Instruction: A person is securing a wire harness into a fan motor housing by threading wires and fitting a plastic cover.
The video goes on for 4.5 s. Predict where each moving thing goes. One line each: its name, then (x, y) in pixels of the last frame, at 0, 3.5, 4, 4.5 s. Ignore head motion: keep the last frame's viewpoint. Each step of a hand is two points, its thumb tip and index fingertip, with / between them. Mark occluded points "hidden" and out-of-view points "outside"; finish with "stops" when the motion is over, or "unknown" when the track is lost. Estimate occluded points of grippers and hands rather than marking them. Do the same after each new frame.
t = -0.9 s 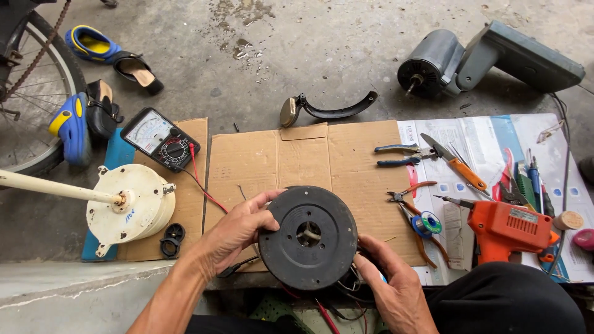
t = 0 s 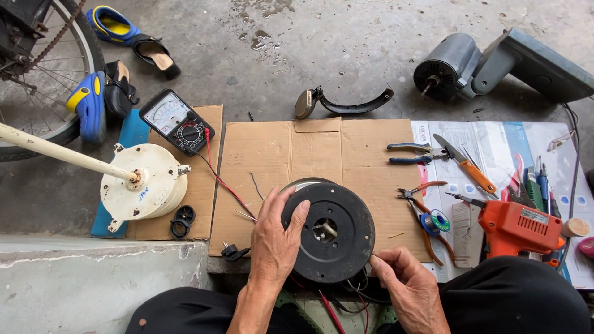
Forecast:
round black plastic cover: (327, 232) hidden hidden (329, 217)

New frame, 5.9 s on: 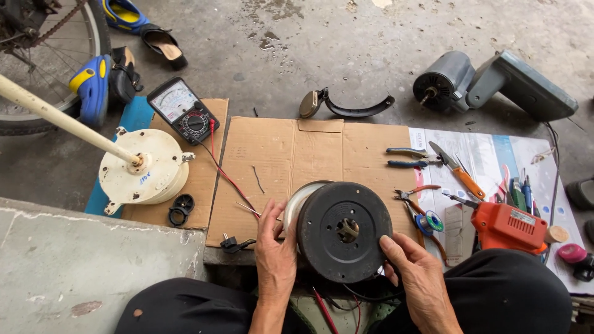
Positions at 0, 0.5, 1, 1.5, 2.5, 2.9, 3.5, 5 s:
round black plastic cover: (346, 232) (337, 233) (334, 234) (335, 239) (331, 235) (331, 234) (336, 236) (338, 229)
left hand: (300, 221)/(287, 205) (337, 238)/(302, 205) (334, 241)/(303, 210) (330, 256)/(298, 220) (346, 269)/(343, 236) (346, 267)/(340, 234) (264, 276)/(242, 250) (353, 301)/(352, 296)
right hand: (386, 241)/(380, 234) (380, 242)/(370, 236) (374, 241)/(366, 241) (374, 243)/(370, 251) (371, 240)/(366, 247) (370, 238)/(365, 243) (372, 240)/(371, 244) (379, 279)/(369, 278)

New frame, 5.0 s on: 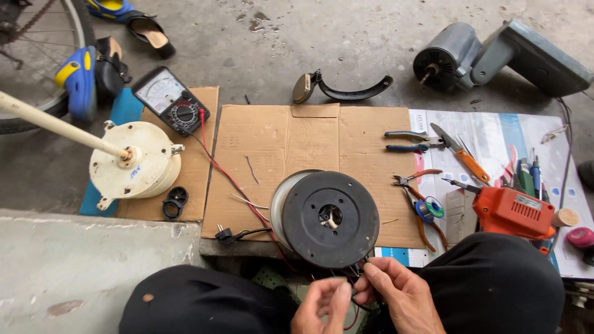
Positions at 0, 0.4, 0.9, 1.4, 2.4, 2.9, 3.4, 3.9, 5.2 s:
round black plastic cover: (330, 219) (332, 224) (325, 222) (345, 209) (336, 202) (325, 206) (321, 215) (327, 231) (339, 238)
black cable with wire harness: (358, 276) (366, 270) (355, 279) (357, 281) (364, 254) (345, 262) hidden hidden hidden
left hand: (346, 293)/(345, 288) (367, 276)/(374, 277) (320, 275)/(322, 276) (332, 254)/(331, 249) (307, 238)/(317, 239) (356, 274)/(359, 268) (353, 253)/(361, 257) (349, 241)/(352, 247) (352, 239)/(354, 248)
right hand: (372, 270)/(363, 269) (367, 288)/(358, 293) (363, 285)/(355, 284) (370, 268)/(370, 256) (369, 249)/(363, 248) (363, 276)/(355, 257) (369, 283)/(352, 277) (379, 301)/(371, 295) (378, 309)/(381, 322)

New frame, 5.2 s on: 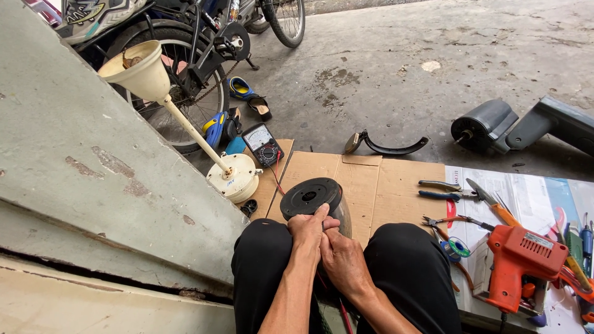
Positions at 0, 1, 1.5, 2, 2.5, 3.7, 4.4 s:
round black plastic cover: (311, 199) (302, 192) (300, 190) (310, 187) (312, 186) (316, 196) (319, 202)
black cable with wire harness: hidden (315, 217) (321, 221) (330, 217) (327, 218) (333, 222) (344, 216)
left hand: (324, 208)/(328, 218) (317, 218)/(328, 226) (298, 230)/(304, 228) (288, 182)/(292, 181) (293, 173)/(292, 179) (306, 181)/(294, 188) (305, 185)/(297, 196)
right hand: (324, 239)/(326, 251) (322, 214)/(317, 219) (324, 214)/(324, 216) (339, 205)/(338, 205) (339, 203)/(337, 205) (339, 218)/(338, 218) (335, 239)/(342, 227)

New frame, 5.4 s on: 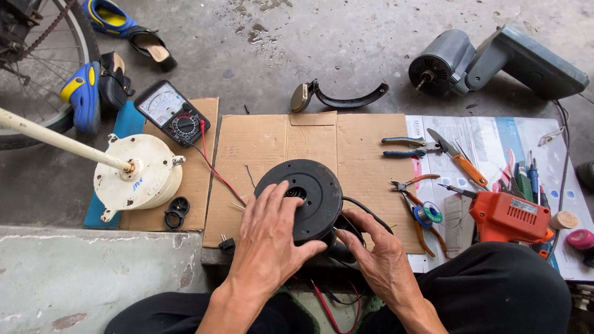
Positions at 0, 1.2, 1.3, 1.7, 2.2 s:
black cable with wire harness: (360, 208) (366, 197) stops
left hand: (321, 249)/(297, 203) (317, 226)/(294, 196) (317, 225)/(295, 196) (319, 223)/(294, 194) (323, 234)/(297, 201)
right hand: (340, 238)/(342, 213) (337, 225)/(340, 218) (337, 226)/(341, 217) (340, 220)/(342, 209) (342, 226)/(346, 205)

